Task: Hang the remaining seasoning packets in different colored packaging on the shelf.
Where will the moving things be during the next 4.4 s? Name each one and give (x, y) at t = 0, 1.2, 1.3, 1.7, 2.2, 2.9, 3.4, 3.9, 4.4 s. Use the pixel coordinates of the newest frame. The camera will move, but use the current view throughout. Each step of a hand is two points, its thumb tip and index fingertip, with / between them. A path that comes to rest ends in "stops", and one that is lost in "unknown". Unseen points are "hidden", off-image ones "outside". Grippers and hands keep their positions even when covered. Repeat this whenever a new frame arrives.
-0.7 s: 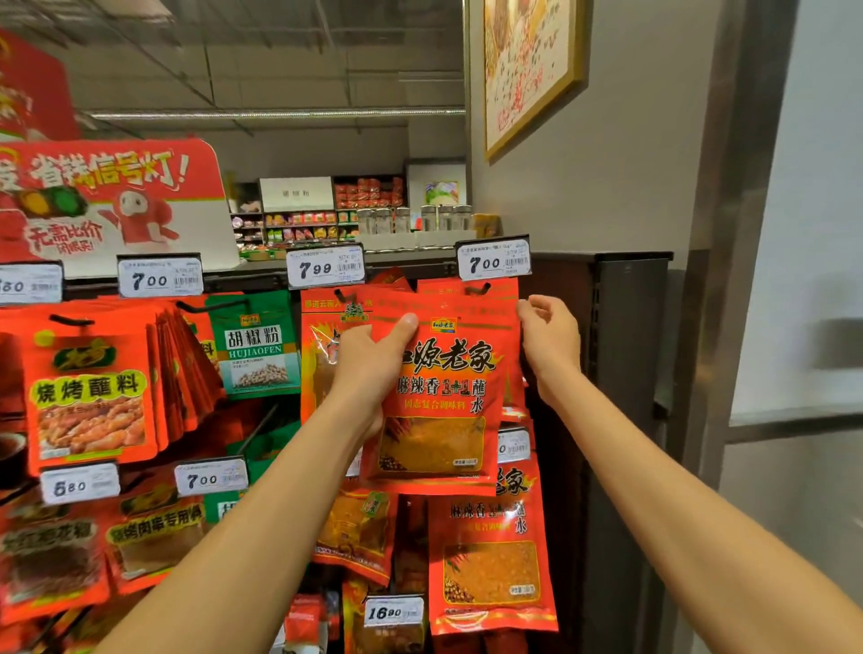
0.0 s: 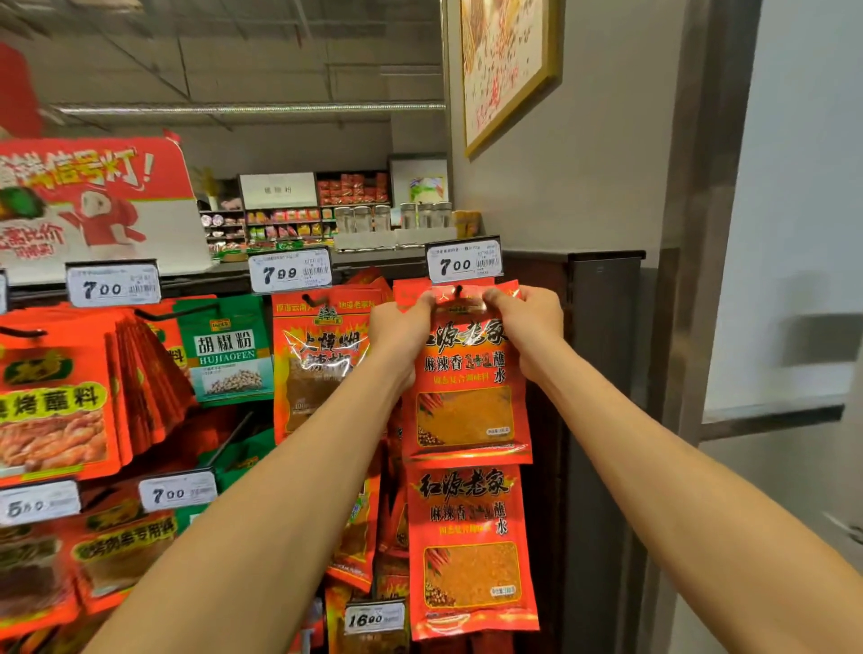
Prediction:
red chili seasoning packet: (465, 375) (450, 355) (439, 342) stops
left hand: (432, 288)/(429, 309) (402, 326)/(404, 329) (381, 344)/(389, 347) (233, 593)/(245, 602) outside outside outside outside outside
right hand: (486, 287)/(486, 304) (489, 317)/(496, 316) (494, 328)/(487, 336) (428, 574)/(417, 596) outside outside outside outside outside

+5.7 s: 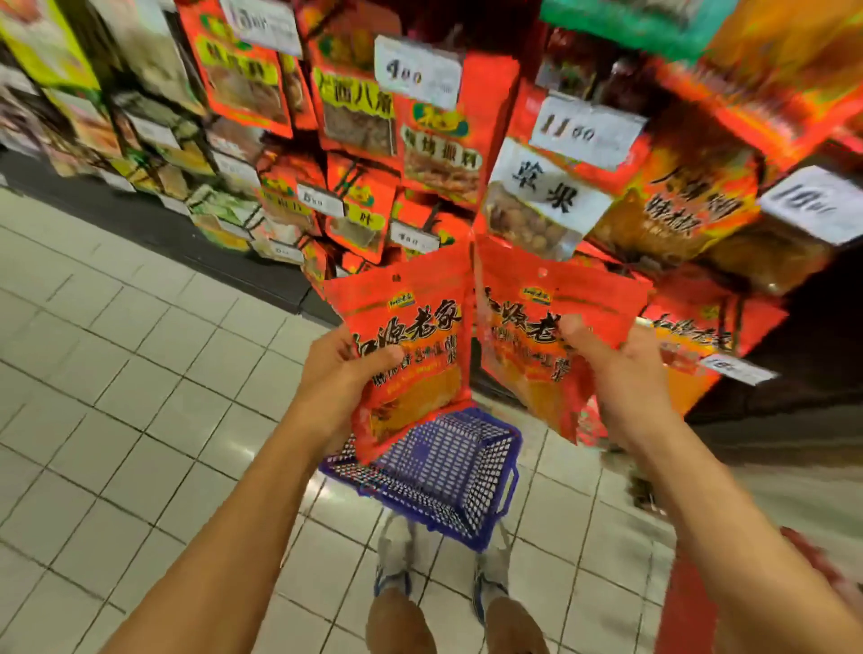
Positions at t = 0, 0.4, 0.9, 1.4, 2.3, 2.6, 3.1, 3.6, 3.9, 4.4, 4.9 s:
red chili seasoning packet: (407, 348) (740, 5) hidden hidden hidden hidden hidden hidden hidden hidden hidden
left hand: (404, 357)/(403, 331) outside unknown

